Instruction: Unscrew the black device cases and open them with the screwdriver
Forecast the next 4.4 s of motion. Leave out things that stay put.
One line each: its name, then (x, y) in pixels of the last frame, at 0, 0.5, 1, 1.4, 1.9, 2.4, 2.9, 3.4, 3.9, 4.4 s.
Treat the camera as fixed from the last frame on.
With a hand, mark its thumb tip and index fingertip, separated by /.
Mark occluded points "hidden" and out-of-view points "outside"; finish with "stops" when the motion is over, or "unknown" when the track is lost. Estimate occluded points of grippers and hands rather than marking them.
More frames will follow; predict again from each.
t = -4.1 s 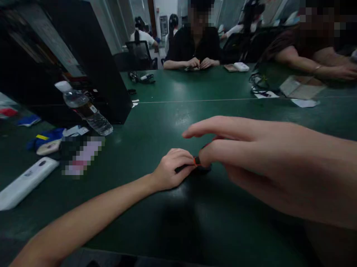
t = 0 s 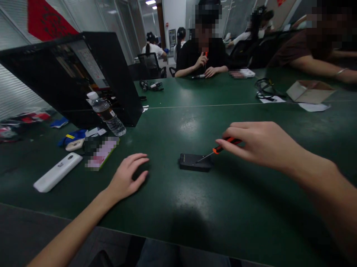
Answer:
orange and black screwdriver: (219, 148) (242, 155) (241, 156) (249, 152) (248, 153) (239, 153) (239, 159) (229, 158) (232, 166) (240, 156)
left hand: (144, 171)/(148, 160) (196, 165)/(195, 151) (198, 167)/(198, 155) (198, 168)/(199, 155) (198, 168)/(199, 156) (197, 168)/(199, 156) (198, 172)/(199, 159) (197, 173)/(198, 160) (199, 174)/(199, 160) (199, 171)/(198, 159)
right hand: (219, 142)/(227, 143) (252, 144)/(256, 155) (249, 144)/(255, 156) (263, 138)/(269, 153) (260, 139)/(264, 153) (244, 140)/(250, 152) (249, 148)/(248, 153) (234, 142)/(240, 155) (245, 172)/(251, 177) (235, 161)/(252, 166)

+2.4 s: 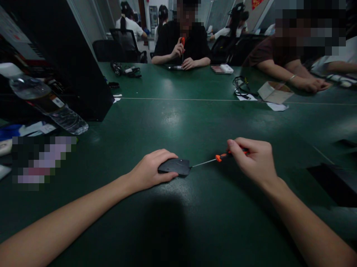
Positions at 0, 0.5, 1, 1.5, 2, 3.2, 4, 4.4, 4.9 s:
orange and black screwdriver: (221, 157) (221, 165) (210, 162) (215, 183) (221, 166) (192, 158) (186, 160) (191, 157) (186, 152)
black device case with green circuit board: (174, 169) (175, 173) (174, 174) (174, 174) (171, 174) (168, 174) (168, 170) (164, 171) (161, 173)
left hand: (177, 175)/(179, 160) (178, 180)/(179, 163) (176, 181)/(177, 165) (179, 181)/(178, 165) (178, 178)/(178, 163) stops
right hand: (227, 143)/(231, 155) (233, 153)/(229, 157) (216, 144)/(220, 157) (233, 192)/(237, 193) (218, 169)/(234, 172) (195, 161)/(198, 156) (191, 165)/(185, 160) (197, 159)/(192, 153) (196, 157)/(192, 151)

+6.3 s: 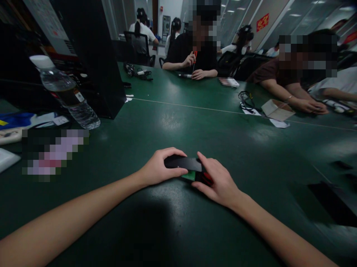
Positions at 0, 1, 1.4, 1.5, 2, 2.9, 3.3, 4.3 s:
black device case with green circuit board: (194, 176) (306, 146) (308, 162) (319, 166) stops
flat black cover plate: (184, 163) (181, 154) (184, 157) (185, 157) (190, 173) (331, 148) (313, 159) (333, 164)
left hand: (187, 171)/(187, 159) (181, 150)/(180, 151) (184, 156)/(181, 158) (184, 157)/(182, 157) (189, 175)/(191, 174) (185, 170)/(190, 168) (184, 168)/(190, 168) (185, 166)/(190, 169)
right hand: (192, 183)/(198, 152) (299, 144)/(309, 140) (294, 156)/(309, 159) (282, 147)/(288, 148) (200, 173)/(188, 171) (315, 153)/(324, 157) (307, 157)/(314, 160) (298, 140)/(298, 148)

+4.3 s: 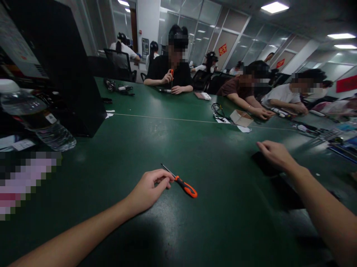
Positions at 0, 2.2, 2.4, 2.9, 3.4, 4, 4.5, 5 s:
orange and black screwdriver: (182, 184) (182, 184) (182, 184) (181, 183) (204, 161) (192, 167) (197, 169) (196, 159)
black rectangular device case: (288, 193) (228, 197) (174, 217) (176, 210) (174, 194) (174, 194) (174, 193) (173, 183)
left hand: (170, 180)/(175, 182) (172, 184)/(174, 171) (170, 196)/(180, 184) (178, 223)/(191, 200) (176, 202)/(184, 185) (176, 202)/(183, 184) (177, 202)/(181, 183) (175, 190)/(175, 174)
right hand: (259, 144)/(261, 150) (226, 211)/(220, 200) (183, 227)/(181, 223) (191, 192)/(186, 184) (204, 161)/(204, 161) (193, 165)/(192, 165) (203, 174)/(198, 173) (205, 161)/(196, 163)

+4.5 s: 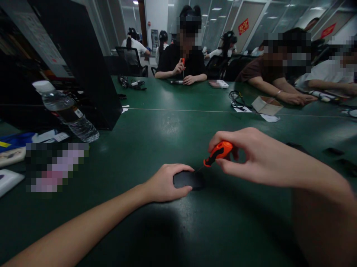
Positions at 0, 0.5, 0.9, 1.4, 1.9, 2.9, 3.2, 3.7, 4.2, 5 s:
orange and black screwdriver: (213, 156) (212, 146) (210, 152) (208, 149) (200, 159) (196, 169) (196, 159) (220, 162) (234, 164) (229, 167)
black rectangular device case: (188, 180) (187, 171) (186, 170) (187, 170) (187, 172) (183, 170) (179, 173) (187, 175) (193, 171) (193, 171)
left hand: (191, 189)/(195, 172) (189, 178)/(189, 163) (189, 177)/(188, 163) (189, 178)/(189, 163) (190, 179)/(189, 164) (188, 172)/(194, 172) (187, 173)/(192, 172) (199, 179)/(194, 166) (204, 179)/(196, 166) (204, 180)/(195, 166)
right hand: (220, 161)/(214, 160) (222, 149)/(211, 151) (207, 156)/(195, 151) (203, 151)/(200, 152) (197, 157)/(195, 162) (189, 156)/(170, 157) (178, 156)/(168, 157) (178, 147)/(180, 149) (230, 153)/(240, 163) (229, 160)/(246, 170)

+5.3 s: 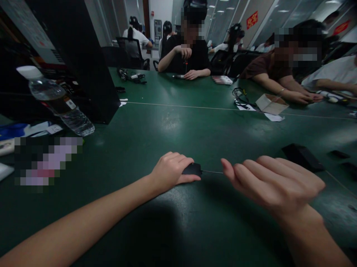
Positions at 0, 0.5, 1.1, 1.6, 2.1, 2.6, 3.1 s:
orange and black screwdriver: (223, 173) (215, 167) (210, 164) (211, 161) (210, 161) (206, 162) (203, 161)
left hand: (201, 181)/(192, 164) (200, 178)/(192, 164) (190, 181)/(189, 156) (183, 172)/(183, 158) (184, 175)/(183, 160) stops
right hand: (225, 167)/(245, 183) (211, 151)/(222, 169) (206, 156)/(210, 166) (210, 153)/(216, 163) (210, 156)/(214, 164) (207, 159)/(209, 164) (204, 158)/(207, 168)

